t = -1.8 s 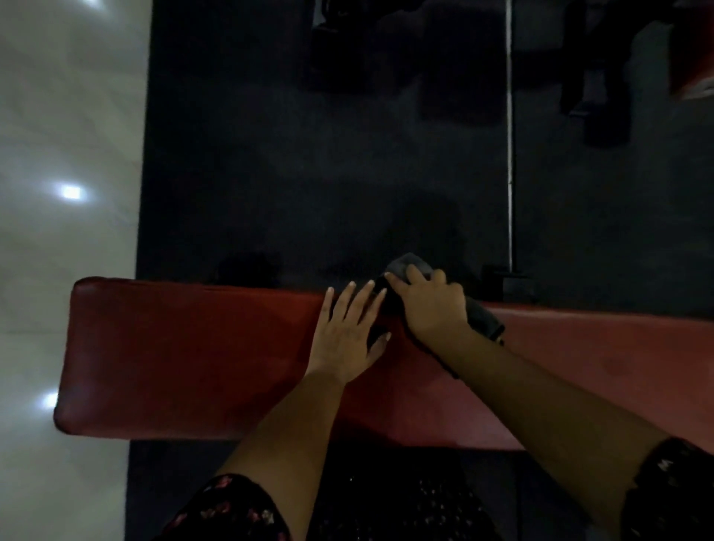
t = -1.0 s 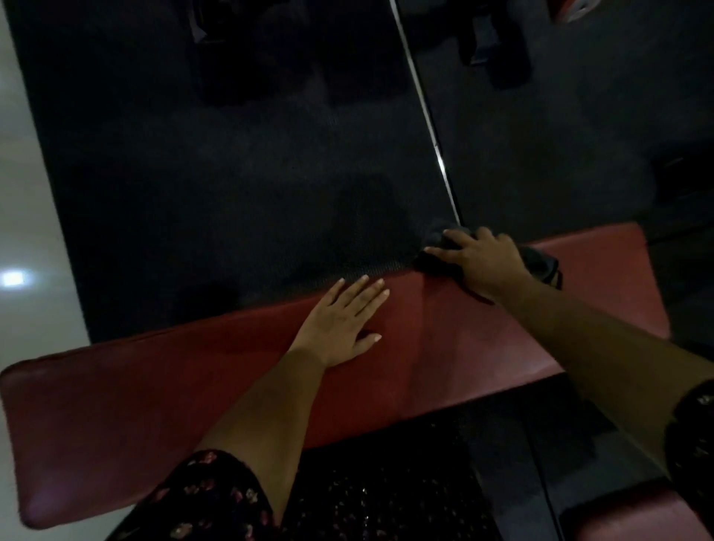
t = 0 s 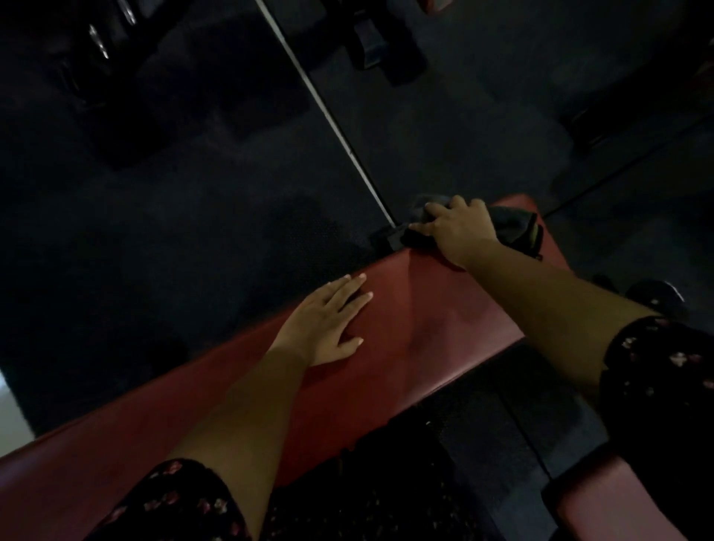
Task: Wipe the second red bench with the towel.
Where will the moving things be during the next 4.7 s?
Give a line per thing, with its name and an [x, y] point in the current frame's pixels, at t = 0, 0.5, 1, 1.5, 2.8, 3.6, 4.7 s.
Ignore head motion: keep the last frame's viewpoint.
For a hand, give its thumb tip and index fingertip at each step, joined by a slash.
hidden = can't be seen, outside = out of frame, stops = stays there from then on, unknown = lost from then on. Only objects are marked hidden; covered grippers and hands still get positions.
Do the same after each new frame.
dark gray towel: [477, 226] [535, 197] [541, 208] [573, 270] [506, 368] [469, 385] [384, 440]
left hand: [365, 336]/[367, 287] [419, 299]/[416, 251] [482, 268]/[492, 218] [521, 270]/[535, 222] [486, 336]/[504, 311] [415, 384]/[434, 356] [337, 428]/[355, 396]
right hand: [425, 230]/[404, 221] [491, 199]/[472, 184] [522, 195]/[509, 169] [569, 256]/[558, 222] [519, 356]/[555, 332] [473, 378]/[517, 358] [391, 437]/[430, 408]

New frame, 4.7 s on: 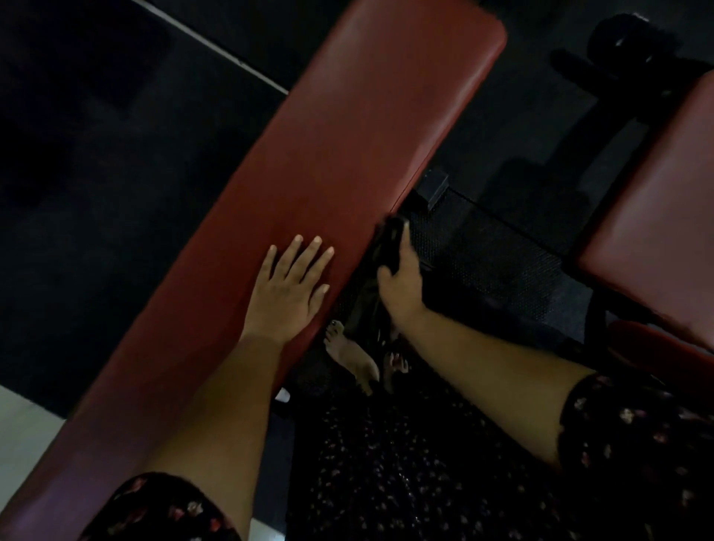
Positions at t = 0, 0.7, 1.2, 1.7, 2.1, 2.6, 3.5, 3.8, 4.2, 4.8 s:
dark gray towel: [377, 277] [366, 299] [320, 354] [254, 459] outside outside outside [216, 475] [216, 479] outside
left hand: [321, 282]/[324, 247] [302, 292]/[310, 266] [240, 386]/[241, 351] [178, 465]/[174, 427] [153, 505]/[149, 473] outside/[120, 511] outside/[77, 513] outside/[80, 513] outside/[73, 533] outside
right hand: [381, 270]/[406, 228] [360, 271]/[388, 246] [330, 317]/[359, 298] [267, 417]/[298, 392] [198, 518]/[231, 482] outside/[208, 511] outside [230, 502]/[202, 512] [246, 512]/[217, 527] outside

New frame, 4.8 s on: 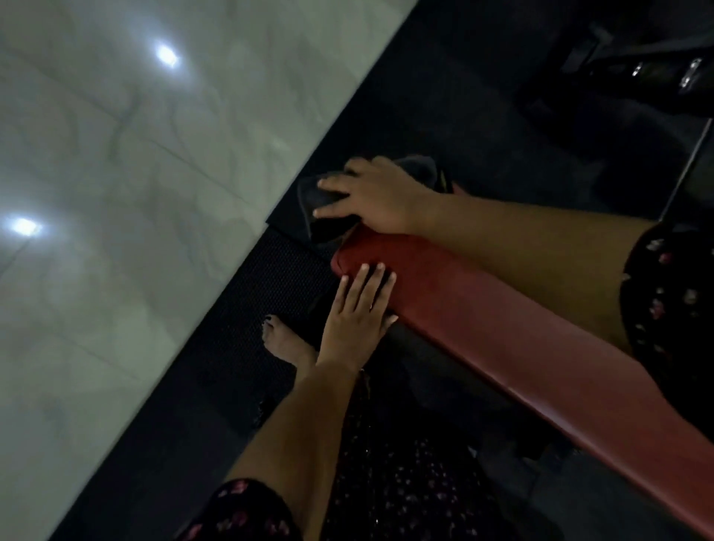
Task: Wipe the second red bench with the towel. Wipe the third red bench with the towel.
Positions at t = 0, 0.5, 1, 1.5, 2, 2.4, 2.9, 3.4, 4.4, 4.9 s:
dark gray towel: [368, 195] [364, 205] [437, 149] [501, 173] outside outside outside outside outside outside
left hand: [392, 314]/[384, 275] [381, 305]/[373, 261] [400, 280]/[411, 234] [403, 229]/[405, 178] [593, 225]/[611, 157] [688, 346]/[704, 289] outside outside outside outside
right hand: [351, 207]/[315, 210] [354, 221]/[326, 227] [411, 152]/[385, 140] [498, 165]/[492, 129] outside outside outside outside outside outside

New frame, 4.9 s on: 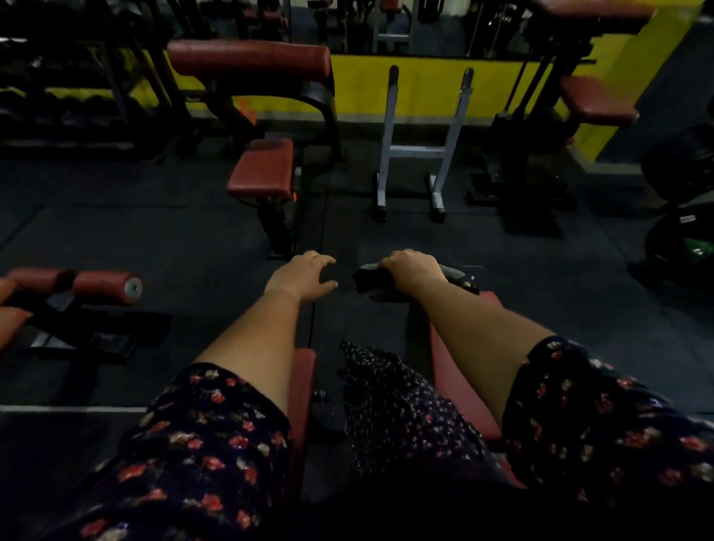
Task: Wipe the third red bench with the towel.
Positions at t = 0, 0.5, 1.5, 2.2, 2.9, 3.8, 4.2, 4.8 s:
dark gray towel: [406, 280] [408, 196] [342, 127] [214, 121] [125, 115] [34, 92] [13, 68] outside
left hand: [336, 281]/[333, 257] [357, 202]/[352, 187] [304, 138]/[297, 129] [181, 148]/[165, 144] [109, 150]/[88, 151] [6, 118]/outside outside outside
right hand: [393, 281]/[381, 268] [399, 192]/[387, 189] [335, 123]/[328, 126] [202, 120]/[193, 124] [116, 115]/[108, 121] [25, 90]/[14, 94] [3, 67]/outside outside

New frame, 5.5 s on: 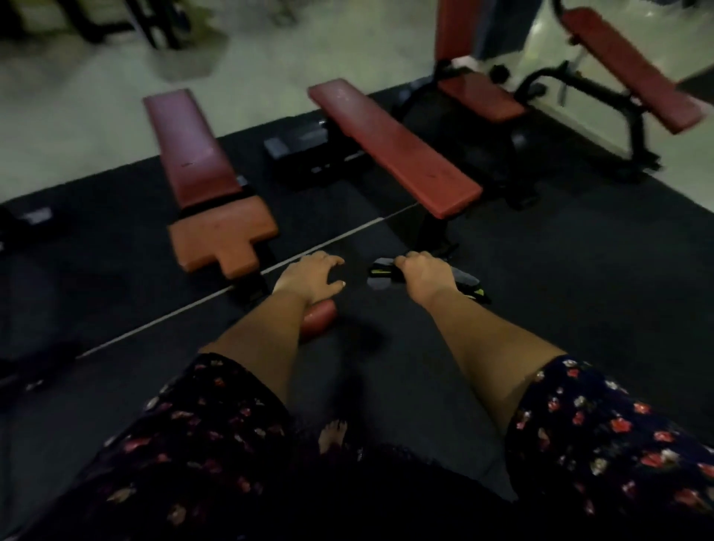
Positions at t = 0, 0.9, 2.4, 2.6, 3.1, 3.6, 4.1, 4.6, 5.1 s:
dark gray towel: [424, 279] [306, 279] [307, 304] [310, 295] [318, 288] [334, 301] [317, 306] [335, 308] [302, 324]
left hand: [342, 284]/[340, 260] [211, 324]/[203, 304] [299, 337]/[272, 317] [300, 337]/[272, 317] [300, 339]/[279, 313] [302, 340]/[276, 316] [292, 344]/[272, 324] [298, 342]/[274, 320] [274, 342]/[256, 326]
right hand: [412, 275]/[401, 263] [280, 280]/[272, 276] [300, 311]/[283, 312] [300, 301]/[283, 303] [304, 298]/[289, 299] [323, 303]/[314, 294] [311, 315]/[297, 300] [330, 315]/[314, 304] [297, 332]/[280, 323]

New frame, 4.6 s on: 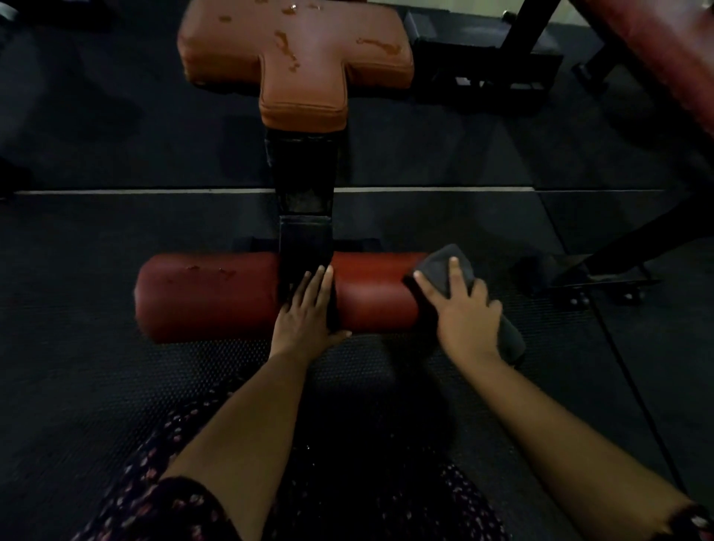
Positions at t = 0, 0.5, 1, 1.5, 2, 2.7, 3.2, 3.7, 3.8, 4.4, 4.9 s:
dark gray towel: [463, 299] [381, 299] [441, 314] [392, 319] [434, 340] [459, 349] [472, 363] [445, 348] [448, 342] [453, 299] [455, 367]
left hand: [352, 330]/[325, 265] [307, 309]/[286, 260] [293, 303]/[274, 257] [283, 304]/[262, 256] [288, 315]/[262, 257] [284, 307]/[247, 256] [308, 296]/[274, 245] [362, 330]/[331, 256] stops
right hand: [442, 308]/[420, 270] [362, 312]/[337, 276] [421, 327]/[418, 281] [380, 335]/[354, 308] [408, 354]/[402, 312] [425, 366]/[400, 347] [448, 376]/[428, 353] [445, 353]/[462, 319] [454, 347]/[470, 315] [449, 292]/[445, 257] [449, 358]/[455, 324]

